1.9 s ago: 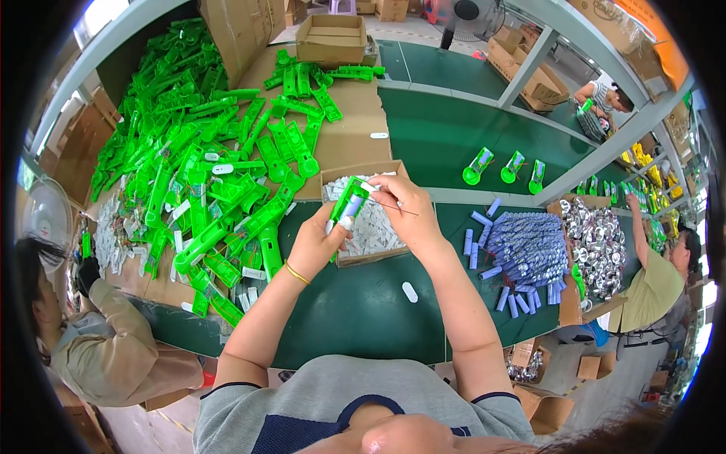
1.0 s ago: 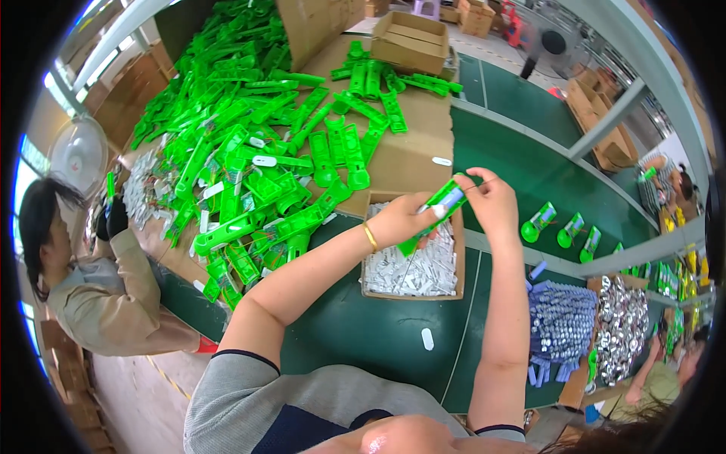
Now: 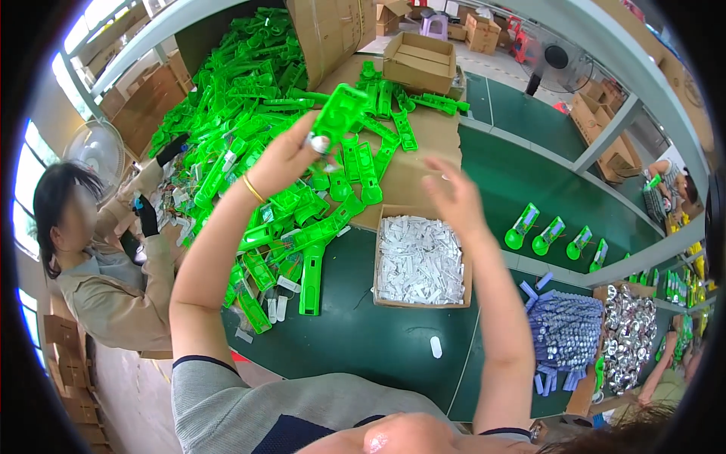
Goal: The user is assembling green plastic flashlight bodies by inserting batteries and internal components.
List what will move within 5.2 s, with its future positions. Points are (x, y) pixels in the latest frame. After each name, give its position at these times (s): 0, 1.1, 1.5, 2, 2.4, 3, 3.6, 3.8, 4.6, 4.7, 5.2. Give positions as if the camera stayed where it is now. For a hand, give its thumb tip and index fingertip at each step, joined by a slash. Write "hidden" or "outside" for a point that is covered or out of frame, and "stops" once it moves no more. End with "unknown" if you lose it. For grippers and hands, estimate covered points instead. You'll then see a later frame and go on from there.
green flashlight body: (334, 125) (410, 248) (411, 278) (408, 253) (420, 259) (432, 266) (433, 281) (420, 286) (367, 275) (365, 269) (398, 247)
purple battery with wires: (509, 310) (509, 310) (509, 310) (509, 310) (509, 310) (509, 310) (457, 297) (432, 296) (371, 270) (368, 265) (404, 249)
small white plastic piece: hidden hidden hidden hidden hidden hidden hidden hidden hidden (420, 241) (437, 256)
left hand: (326, 141)/(332, 120) (398, 270)/(399, 238) (397, 284)/(410, 250) (402, 265)/(406, 235) (417, 276)/(421, 243) (434, 286)/(443, 262) (426, 306)/(440, 270) (414, 313)/(428, 277) (368, 277)/(377, 273) (367, 274)/(375, 268) (400, 261)/(403, 245)
right hand: (428, 182)/(432, 162) (443, 250)/(449, 236) (445, 257)/(443, 238) (421, 280)/(435, 264) (452, 292)/(449, 283) (483, 308)/(490, 303) (454, 294)/(467, 277) (426, 293)/(443, 282) (425, 243)/(426, 238) (422, 248)/(425, 241) (435, 263)/(437, 254)

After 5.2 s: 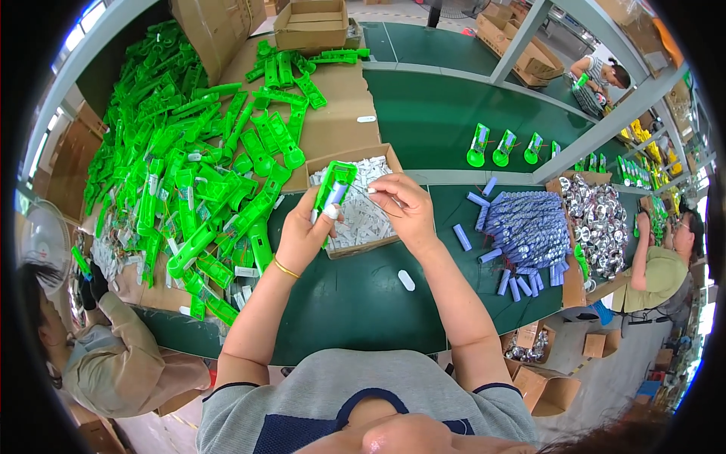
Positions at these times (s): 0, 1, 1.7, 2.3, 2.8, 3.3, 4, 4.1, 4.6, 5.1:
green flashlight body: (332, 195) (401, 140) (432, 136) (472, 148) stops
green flashlight body: hidden hidden hidden hidden (311, 208) (294, 205) (356, 214) (368, 219) (375, 239) (390, 224)
purple battery with wires: (337, 194) (404, 139) (442, 125) (478, 142) stops
small white plastic piece: (371, 190) (413, 121) hidden hidden hidden hidden hidden hidden hidden hidden
left hand: (337, 206)/(335, 192) (399, 158)/(395, 143) (364, 143)/(357, 122) (221, 187)/(218, 165) (306, 212)/(329, 198) (307, 217)/(305, 191) (351, 240)/(351, 213) (357, 243)/(356, 214) (366, 246)/(369, 207) (388, 240)/(384, 207)
right hand: (372, 197)/(370, 187) (418, 129)/(416, 131) (447, 107)/(444, 106) (336, 149)/(336, 124) (327, 199)/(297, 223) (367, 277)/(357, 258) (392, 211)/(394, 197) (392, 210)/(393, 194) (398, 231)/(383, 219) (399, 242)/(416, 218)

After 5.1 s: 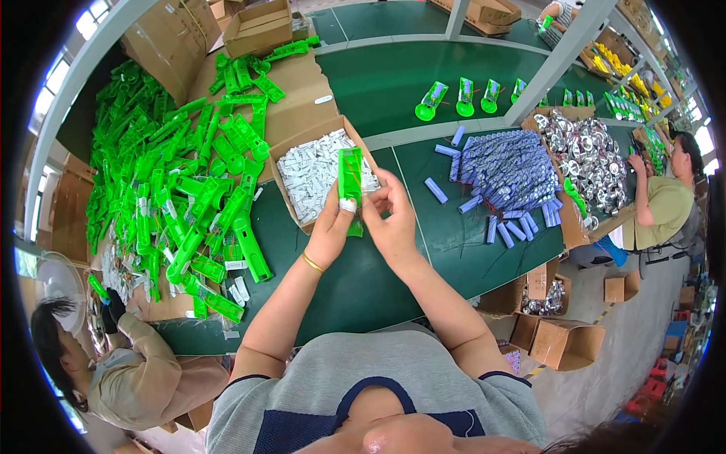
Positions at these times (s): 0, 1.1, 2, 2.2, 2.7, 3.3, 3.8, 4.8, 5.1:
green flashlight body: (351, 187) (325, 194) (271, 193) (279, 180) (298, 141) (338, 112) (387, 100) (416, 107) (416, 107)
purple battery with wires: (436, 190) (328, 187) (270, 188) (281, 179) (300, 137) (344, 113) (398, 90) (422, 101) (422, 101)
small white plastic piece: hidden hidden (308, 154) (306, 165) (324, 148) (348, 92) hidden hidden hidden
left hand: (352, 203)/(343, 173) (325, 214)/(324, 178) (273, 196)/(274, 184) (284, 188)/(280, 169) (316, 150)/(308, 126) (348, 131)/(340, 114) (322, 115)/(315, 98) (227, 154)/(242, 139) (250, 170)/(254, 150)
right hand: (363, 202)/(374, 176) (329, 189)/(332, 168) (314, 161)/(311, 155) (314, 171)/(304, 161) (324, 159)/(327, 148) (356, 95)/(358, 92) (401, 73)/(399, 74) (254, 206)/(255, 217) (283, 245)/(273, 243)

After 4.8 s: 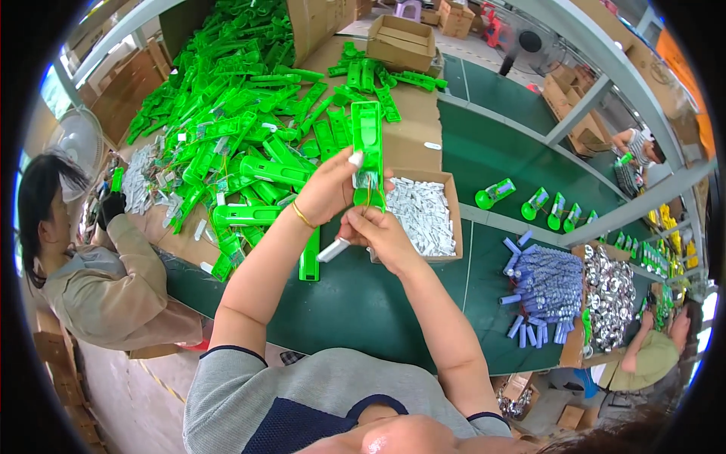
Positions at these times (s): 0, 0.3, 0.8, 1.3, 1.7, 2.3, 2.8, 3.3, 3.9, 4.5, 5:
green flashlight body: (368, 153) (362, 159) (390, 213) (418, 226) (428, 252) (448, 257) (452, 233) (436, 219) (414, 221) (406, 213) (393, 218)
purple battery with wires: (512, 245) (512, 245) (512, 245) (512, 245) (512, 245) (512, 245) (512, 245) (488, 236) (441, 219) (418, 246) (410, 258)
left hand: (360, 155)/(377, 149) (365, 180)/(375, 163) (386, 228)/(388, 205) (407, 246)/(408, 221) (415, 255)/(423, 227) (438, 259)/(442, 228) (449, 251)/(452, 225) (437, 236)/(442, 212) (414, 241)/(421, 215) (399, 244)/(400, 200) (397, 239)/(400, 209)
right hand: (352, 214)/(343, 223) (369, 267)/(354, 258) (433, 218)/(432, 206) (467, 213)/(452, 205) (457, 234)/(460, 221) (455, 267)/(447, 251) (452, 259)/(468, 243) (498, 238)/(501, 232) (447, 213)/(448, 201) (418, 223)/(413, 221) (402, 252)/(405, 243)

